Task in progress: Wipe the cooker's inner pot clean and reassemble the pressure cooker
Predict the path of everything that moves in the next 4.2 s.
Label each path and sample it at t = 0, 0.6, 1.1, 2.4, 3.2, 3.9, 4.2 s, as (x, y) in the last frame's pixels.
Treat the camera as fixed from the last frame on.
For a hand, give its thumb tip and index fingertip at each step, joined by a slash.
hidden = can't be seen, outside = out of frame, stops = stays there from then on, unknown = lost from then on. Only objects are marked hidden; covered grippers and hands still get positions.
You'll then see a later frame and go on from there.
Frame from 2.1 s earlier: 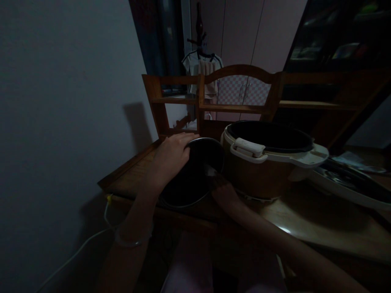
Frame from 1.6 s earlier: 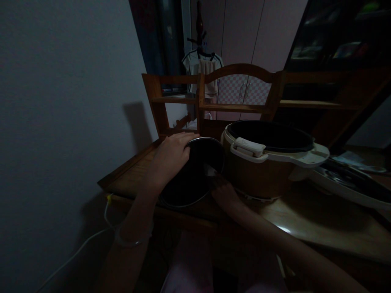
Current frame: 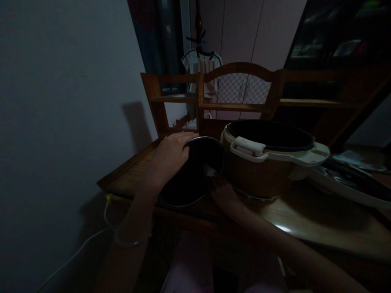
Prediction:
small white wipe: (210, 171) (210, 171) (210, 171) (210, 171) (206, 174) (185, 193) (195, 188)
right hand: (215, 187)/(206, 179) (215, 187)/(206, 178) (215, 187)/(206, 178) (213, 188)/(205, 179) (212, 188)/(205, 185) (196, 205)/(187, 203) (206, 201)/(198, 199)

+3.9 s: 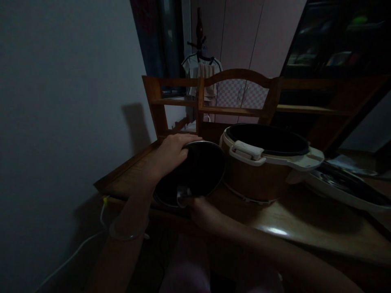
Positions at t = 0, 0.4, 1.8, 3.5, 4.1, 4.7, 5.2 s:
small white wipe: (183, 195) (193, 191) (199, 190) hidden (209, 173) (208, 178) (203, 185)
right hand: (195, 208)/(186, 206) (204, 204)/(196, 201) (211, 203)/(202, 202) unknown

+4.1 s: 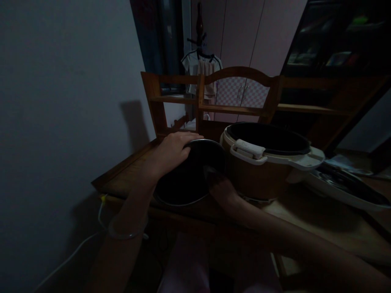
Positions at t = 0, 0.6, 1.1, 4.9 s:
black inner pot: (191, 172) (191, 172) (190, 172) (176, 175)
small white wipe: (209, 172) (208, 177) (203, 183) hidden
left hand: (190, 146)/(206, 138) (190, 147)/(207, 138) (184, 150)/(208, 139) (208, 150)/(206, 146)
right hand: (214, 185)/(206, 177) (212, 195)/(205, 187) (210, 199)/(200, 194) unknown

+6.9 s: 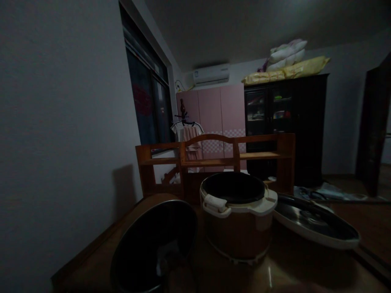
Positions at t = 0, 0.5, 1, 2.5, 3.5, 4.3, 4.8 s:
black inner pot: hidden (158, 241) (166, 238) (167, 231) stops
small white wipe: hidden (167, 255) (168, 255) (187, 235) (173, 255) (170, 261) (170, 260)

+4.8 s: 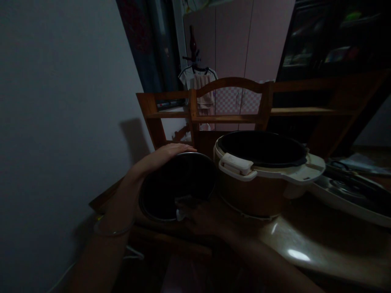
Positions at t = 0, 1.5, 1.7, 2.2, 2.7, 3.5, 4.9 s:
small white wipe: (183, 208) (182, 206) (182, 206) (182, 206) (198, 188) (197, 188) (204, 180)
right hand: (186, 222)/(177, 204) (184, 219)/(176, 204) (184, 218)/(176, 204) (185, 217)/(177, 204) (196, 201)/(194, 187) (198, 201)/(190, 189) (204, 194)/(199, 182)

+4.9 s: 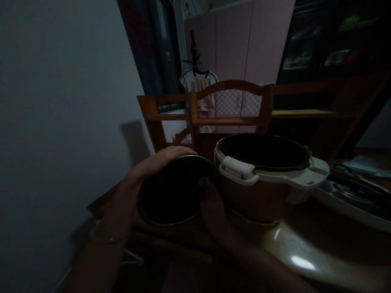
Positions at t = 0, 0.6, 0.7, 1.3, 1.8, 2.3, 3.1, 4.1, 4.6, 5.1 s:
small white wipe: (204, 183) (200, 192) (199, 193) (185, 204) (187, 203) (185, 202) (185, 206) (185, 206) (185, 201) (180, 211)
right hand: (204, 198)/(199, 185) (197, 207)/(193, 197) (197, 209)/(191, 200) (187, 214)/(186, 200) (187, 217)/(179, 201) (192, 216)/(183, 208) (190, 226)/(181, 219) (191, 224)/(183, 219) (192, 211)/(184, 204) (182, 226)/(176, 221)

